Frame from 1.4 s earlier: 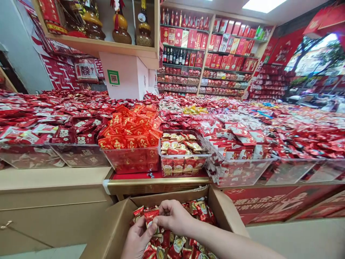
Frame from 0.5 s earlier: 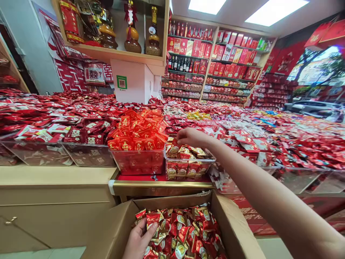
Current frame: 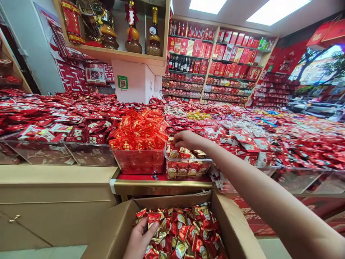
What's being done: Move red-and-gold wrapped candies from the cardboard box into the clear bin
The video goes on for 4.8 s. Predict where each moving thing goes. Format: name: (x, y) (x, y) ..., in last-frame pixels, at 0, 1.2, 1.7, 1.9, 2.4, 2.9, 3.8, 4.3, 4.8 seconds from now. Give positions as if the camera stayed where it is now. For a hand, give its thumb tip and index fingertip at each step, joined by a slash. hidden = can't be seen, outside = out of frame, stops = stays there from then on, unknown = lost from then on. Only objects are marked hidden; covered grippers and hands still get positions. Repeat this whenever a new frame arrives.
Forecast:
red-and-gold wrapped candy: (175, 145) (181, 150) (180, 151) (179, 150) hidden hidden hidden hidden hidden
red-and-gold wrapped candy: (154, 219) (155, 222) (157, 222) (157, 222) (160, 223) (161, 226) (199, 149) (197, 152) (200, 148)
right hand: (177, 146)/(175, 147) (185, 154)/(184, 152) (184, 154)/(183, 154) (183, 156)/(182, 155) (165, 225)/(162, 214) (166, 220)/(166, 220) (200, 148)/(195, 149) (199, 154)/(195, 155) (204, 148)/(199, 149)

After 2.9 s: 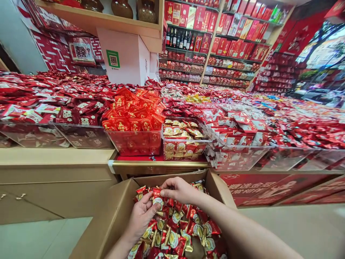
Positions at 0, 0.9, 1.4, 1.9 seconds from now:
red-and-gold wrapped candy: (157, 199) (194, 130) (192, 134) (196, 128)
right hand: (162, 194)/(162, 194) (196, 129)/(191, 130) (194, 136)/(191, 137) (200, 127)/(195, 129)

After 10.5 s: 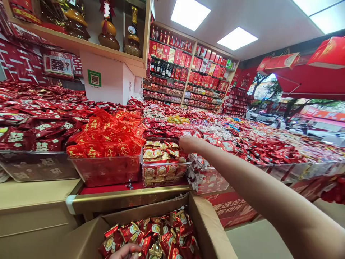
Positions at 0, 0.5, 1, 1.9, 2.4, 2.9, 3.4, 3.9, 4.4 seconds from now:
red candy packet with white label: hidden hidden (138, 246) (158, 189) (165, 170) (164, 171) (156, 212) (146, 220) (145, 221)
right hand: (186, 150)/(183, 151) (189, 143)/(188, 148) (191, 143)/(188, 149) (188, 154)/(183, 154) (190, 157)/(184, 157) unknown

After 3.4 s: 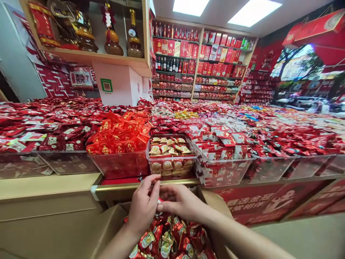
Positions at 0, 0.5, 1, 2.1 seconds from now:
red candy packet with white label: (160, 202) (154, 209) (153, 211) (161, 195)
left hand: (159, 182)/(160, 175) (148, 206)/(149, 207) (149, 208)/(150, 204) (157, 252)/(160, 241)
right hand: (159, 204)/(156, 195) (157, 211)/(157, 203) (157, 208)/(158, 205) (165, 195)/(167, 193)

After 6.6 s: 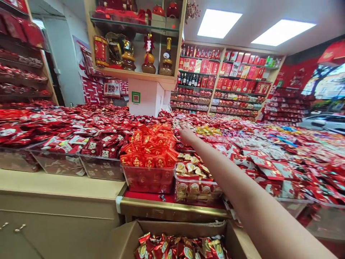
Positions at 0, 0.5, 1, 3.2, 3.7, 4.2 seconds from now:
red-and-gold wrapped candy: hidden hidden hidden (208, 156) (208, 164) hidden
right hand: (182, 137)/(178, 135) (185, 145)/(180, 143) outside (209, 152)/(207, 150) (211, 162)/(208, 160) (177, 250)/(170, 241)

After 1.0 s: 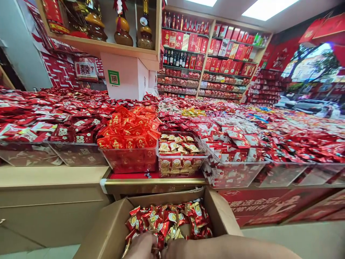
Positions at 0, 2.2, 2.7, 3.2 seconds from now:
red-and-gold wrapped candy: hidden (188, 136) (188, 144) hidden
right hand: outside (189, 132)/(187, 130) (191, 141)/(188, 140) (157, 215)/(151, 210)

